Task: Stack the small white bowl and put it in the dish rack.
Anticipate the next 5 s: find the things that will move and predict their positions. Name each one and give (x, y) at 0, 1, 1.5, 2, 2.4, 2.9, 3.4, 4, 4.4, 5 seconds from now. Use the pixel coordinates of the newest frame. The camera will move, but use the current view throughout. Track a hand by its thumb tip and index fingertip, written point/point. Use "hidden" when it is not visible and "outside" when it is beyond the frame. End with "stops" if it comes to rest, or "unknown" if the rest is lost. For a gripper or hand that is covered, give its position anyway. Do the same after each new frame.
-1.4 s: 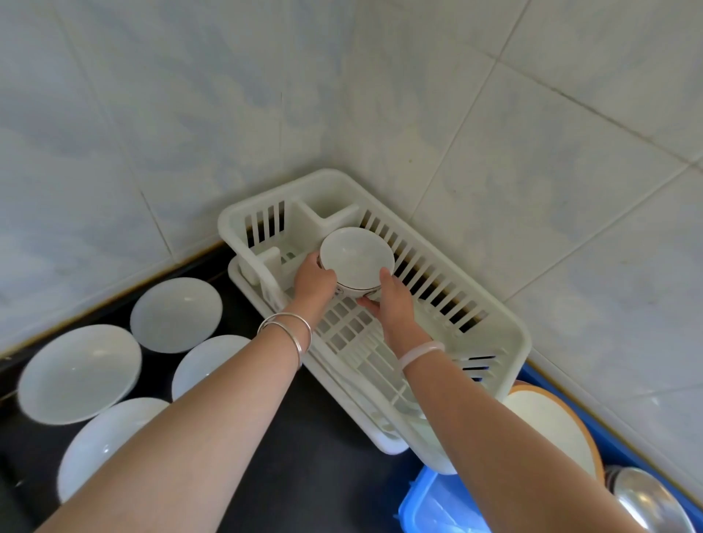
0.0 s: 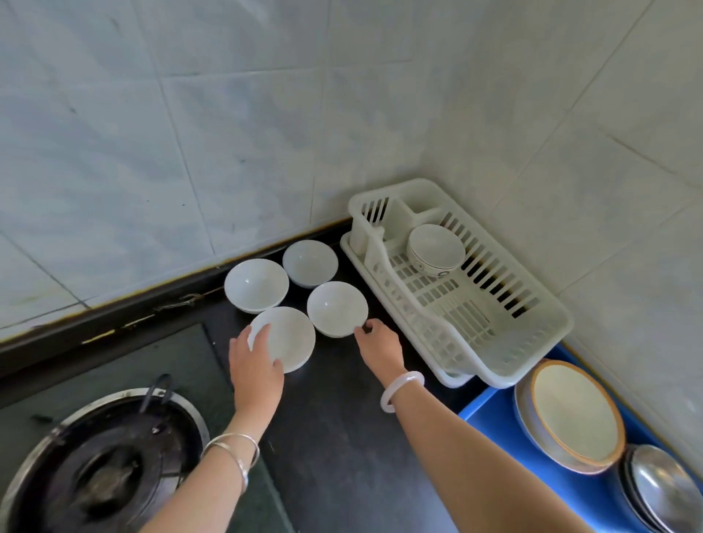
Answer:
small white bowl with pink flowers: (282, 339) (282, 345) (285, 346) (287, 345) (348, 295) (472, 291) (484, 316) (487, 311) stops
small white bowl: (337, 309) (298, 312) (285, 336) (287, 339) (348, 288) (474, 284) (485, 310) (489, 306) (491, 305) (496, 305)
left hand: (272, 360)/(264, 326) (253, 351)/(255, 337) (255, 347)/(257, 336) (260, 350)/(263, 337) (318, 292)/(323, 281) (448, 281)/(455, 278) (462, 309)/(461, 307) (471, 307)/(472, 298) (471, 302)/(477, 296) (342, 284)/(350, 272)
right hand: (356, 328)/(361, 327) (329, 316)/(324, 312) (315, 332)/(312, 337) (311, 339)/(308, 326) (381, 296)/(375, 279) (500, 295)/(498, 299) (507, 287)/(505, 303) (512, 297)/(518, 300) (518, 299)/(522, 296) (415, 281)/(405, 282)

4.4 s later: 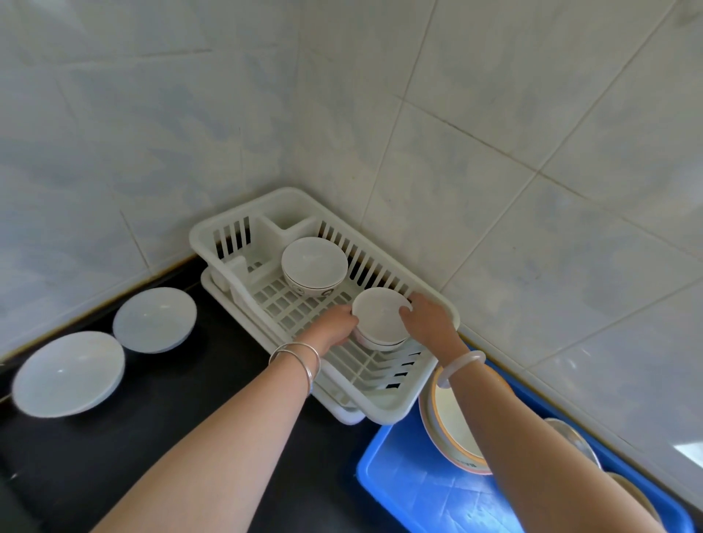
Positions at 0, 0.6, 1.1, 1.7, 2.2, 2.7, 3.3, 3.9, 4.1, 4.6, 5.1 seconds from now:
small white bowl: (68, 374) (68, 374) (74, 373) (87, 371) (79, 383) (87, 375) (168, 308) (320, 300) (324, 312) (320, 321) (320, 321)
small grayish-white bowl: (155, 320) (155, 320) (155, 320) (161, 316) (76, 352) (75, 367) (156, 301) (318, 295) (323, 306) (320, 316) (318, 316)
left hand: (356, 322)/(364, 311) (183, 348)/(196, 328) (57, 409)/(11, 376) (54, 405)/(29, 379) (15, 393)/(25, 380) (28, 386)/(25, 374) (103, 310)/(105, 293) (283, 289)/(292, 275) (289, 296)/(303, 291) (294, 296)/(299, 296) (288, 300)/(296, 297)
right hand: (404, 304)/(410, 297) (274, 324)/(266, 326) (172, 340)/(192, 335) (190, 331)/(193, 324) (118, 346)/(117, 347) (111, 360)/(126, 343) (199, 296)/(201, 289) (350, 306)/(344, 312) (350, 320)/(346, 327) (343, 335)/(340, 344) (347, 331)/(337, 336)

